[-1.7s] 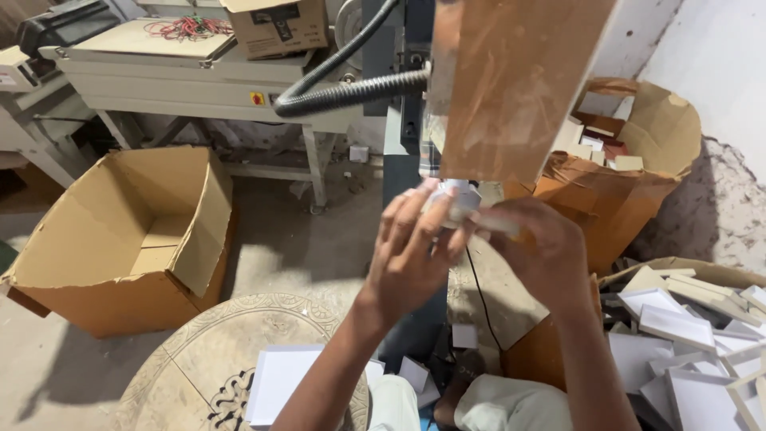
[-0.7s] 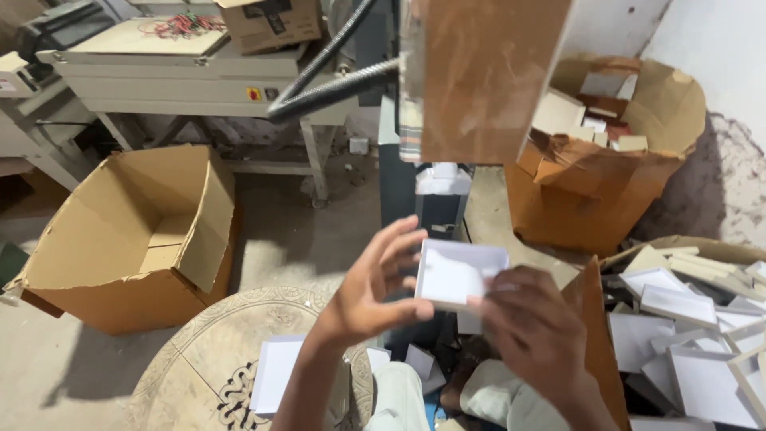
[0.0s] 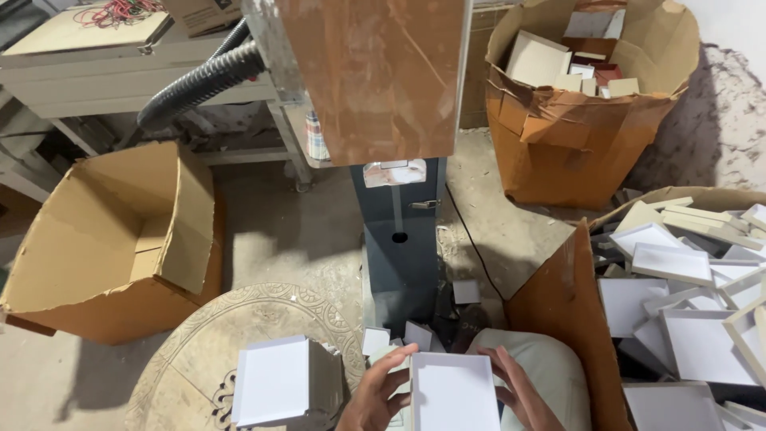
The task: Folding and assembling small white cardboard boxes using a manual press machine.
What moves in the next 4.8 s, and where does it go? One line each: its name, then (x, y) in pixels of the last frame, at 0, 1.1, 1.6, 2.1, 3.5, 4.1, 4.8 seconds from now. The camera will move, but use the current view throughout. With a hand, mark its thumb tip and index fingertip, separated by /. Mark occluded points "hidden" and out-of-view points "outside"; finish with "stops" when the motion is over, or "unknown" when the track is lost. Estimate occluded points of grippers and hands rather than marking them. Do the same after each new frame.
small white cardboard box: (454, 393) (729, 308) stops
small white cardboard box: (273, 381) (272, 377) (273, 379) (384, 288) (378, 190) (381, 187) (383, 185)
left hand: (377, 416)/(400, 357) (316, 374)/(304, 368) (304, 381)/(300, 377) (353, 283)/(347, 273) (340, 192)/(342, 166) (351, 183)/(347, 163) (353, 189)/(350, 174)

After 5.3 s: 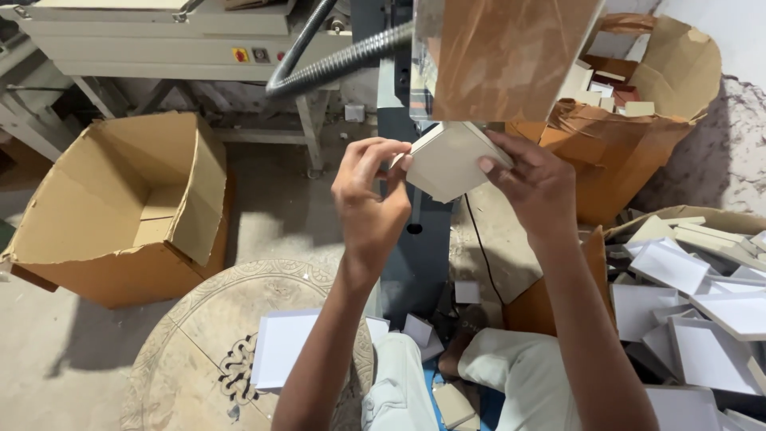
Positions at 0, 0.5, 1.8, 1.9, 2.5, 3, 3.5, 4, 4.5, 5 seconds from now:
small white cardboard box: (450, 160) (473, 263) (485, 406) (486, 410) (716, 336) (744, 384) stops
small white cardboard box: (285, 347) (285, 347) (285, 347) (285, 347) (285, 347) (318, 338) (452, 192) (448, 170) (455, 166) (450, 163)
left hand: (407, 161)/(407, 145) (429, 295)/(420, 204) outside/(417, 364) outside/(416, 369) (378, 358)/(359, 325) (333, 354)/(328, 355) (412, 191)/(411, 175) (406, 162)/(421, 140) (414, 158)/(423, 135) (413, 165)/(425, 143)
right hand: (484, 165)/(490, 139) (491, 303)/(488, 297) outside/(607, 358) outside/(607, 360) outside (578, 392)/(599, 363) (478, 198)/(489, 160) (478, 166)/(484, 141) (484, 160)/(508, 122) (483, 167)/(493, 139)

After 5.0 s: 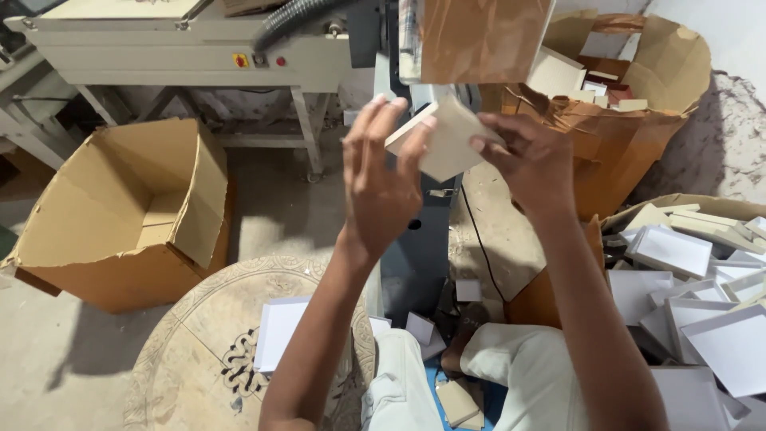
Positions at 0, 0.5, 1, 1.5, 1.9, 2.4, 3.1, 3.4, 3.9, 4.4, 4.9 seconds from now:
small white cardboard box: (443, 139) (434, 143) (446, 158) (436, 128) (445, 139) (489, 253) outside outside outside (573, 394) (637, 321)
left hand: (407, 141)/(418, 116) (391, 143)/(398, 122) (434, 158)/(440, 138) (398, 135)/(404, 113) (404, 136)/(409, 117) (416, 233)/(403, 181) outside/(415, 282) outside/(408, 308) outside/(426, 332) outside/(449, 325) (428, 402)/(404, 308)
right hand: (475, 146)/(484, 119) (468, 147)/(472, 116) (464, 168)/(467, 136) (478, 144)/(478, 118) (482, 153)/(489, 133) (534, 245)/(540, 249) outside outside/(570, 410) outside/(609, 330) outside/(617, 332) (619, 391)/(698, 323)

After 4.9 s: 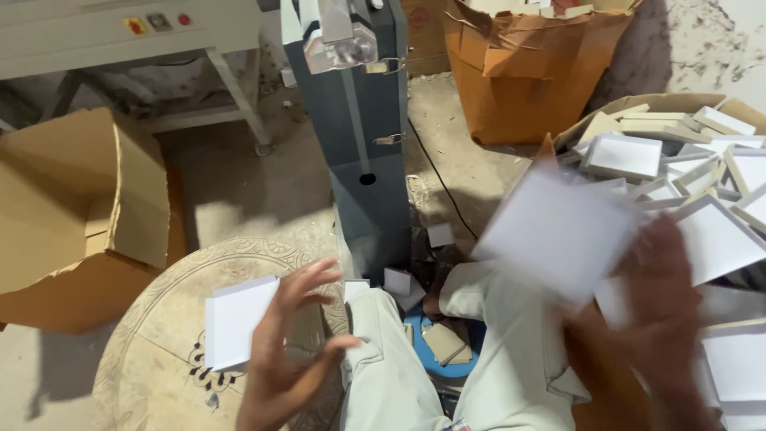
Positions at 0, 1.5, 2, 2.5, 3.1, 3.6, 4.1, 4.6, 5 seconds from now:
small white cardboard box: (239, 323) (342, 81) (334, 60) (337, 197) (440, 371) (430, 351) (431, 344) stops
small white cardboard box: hidden (191, 301) (191, 301) (191, 301) (228, 315) (229, 312) (281, 103) (277, 46) (283, 44)
left hand: (365, 356)/(323, 264) (292, 87)/(281, 42) (289, 73)/(300, 39) (324, 114)/(312, 103) (285, 298)/(272, 290) (274, 306)/(269, 302) (291, 107)/(269, 86) (299, 64)/(293, 38) (324, 73)/(319, 50)
right hand: (567, 305)/(639, 222) (370, 70)/(365, 29) (380, 71)/(385, 38) (386, 87)/(390, 55) (437, 371)/(434, 358) (421, 355)/(419, 342) (382, 136)/(389, 83) (382, 87)/(377, 44) (394, 88)/(388, 53)

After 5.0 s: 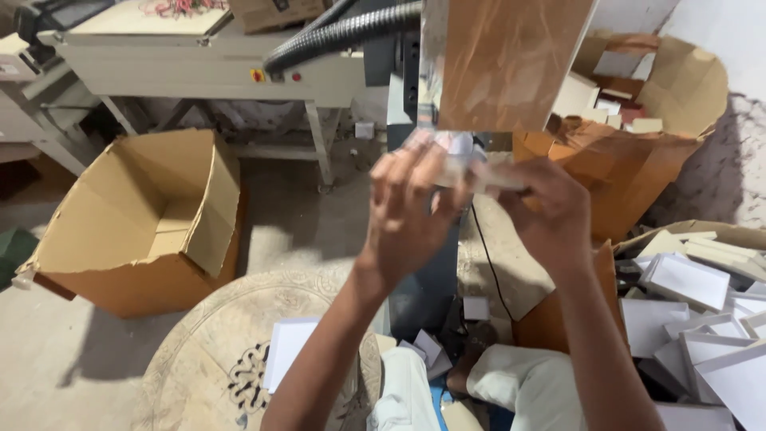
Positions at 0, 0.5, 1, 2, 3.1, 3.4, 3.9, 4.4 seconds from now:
small white cardboard box: (473, 176) (456, 177) (481, 163) (457, 172) (537, 364) (559, 393) outside outside
left hand: (456, 174)/(462, 160) (421, 161)/(430, 141) (424, 166)/(445, 142) (411, 161)/(423, 138) (465, 409)/(450, 252) outside/(456, 275) outside/(457, 366) outside/(461, 381)
right hand: (496, 187)/(502, 160) (487, 176)/(491, 150) (497, 162)/(511, 127) (485, 163)/(491, 134) (516, 387)/(526, 382) (526, 426)/(530, 421) outside/(586, 375) outside/(578, 388)

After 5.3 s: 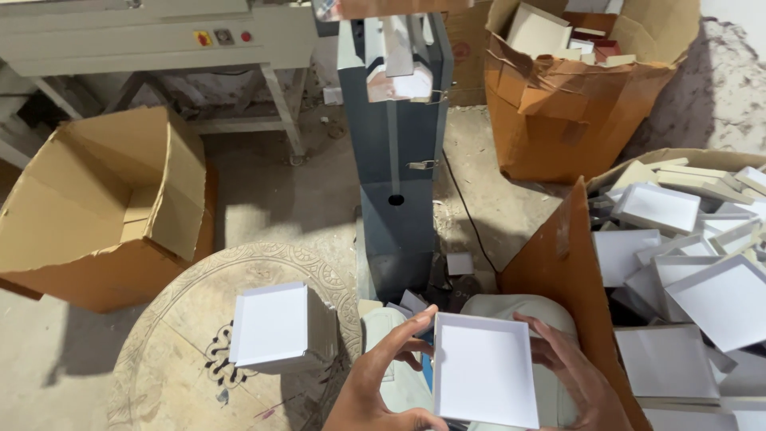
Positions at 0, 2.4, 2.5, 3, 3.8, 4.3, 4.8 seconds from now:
small white cardboard box: (270, 324) (288, 298) (344, 288) (390, 195) (377, 110) (384, 96) (367, 108)
left hand: (445, 423)/(424, 317) (313, 327)/(306, 319) (335, 324)/(330, 318) (361, 208)/(348, 183) (343, 125)/(345, 102) (367, 120)/(372, 99) (340, 108)/(336, 86)
right hand: (528, 421)/(542, 318) (477, 322)/(466, 313) (469, 331)/(461, 315) (431, 221)/(443, 177) (420, 119)/(425, 101) (420, 129)/(419, 95) (424, 121)/(428, 103)

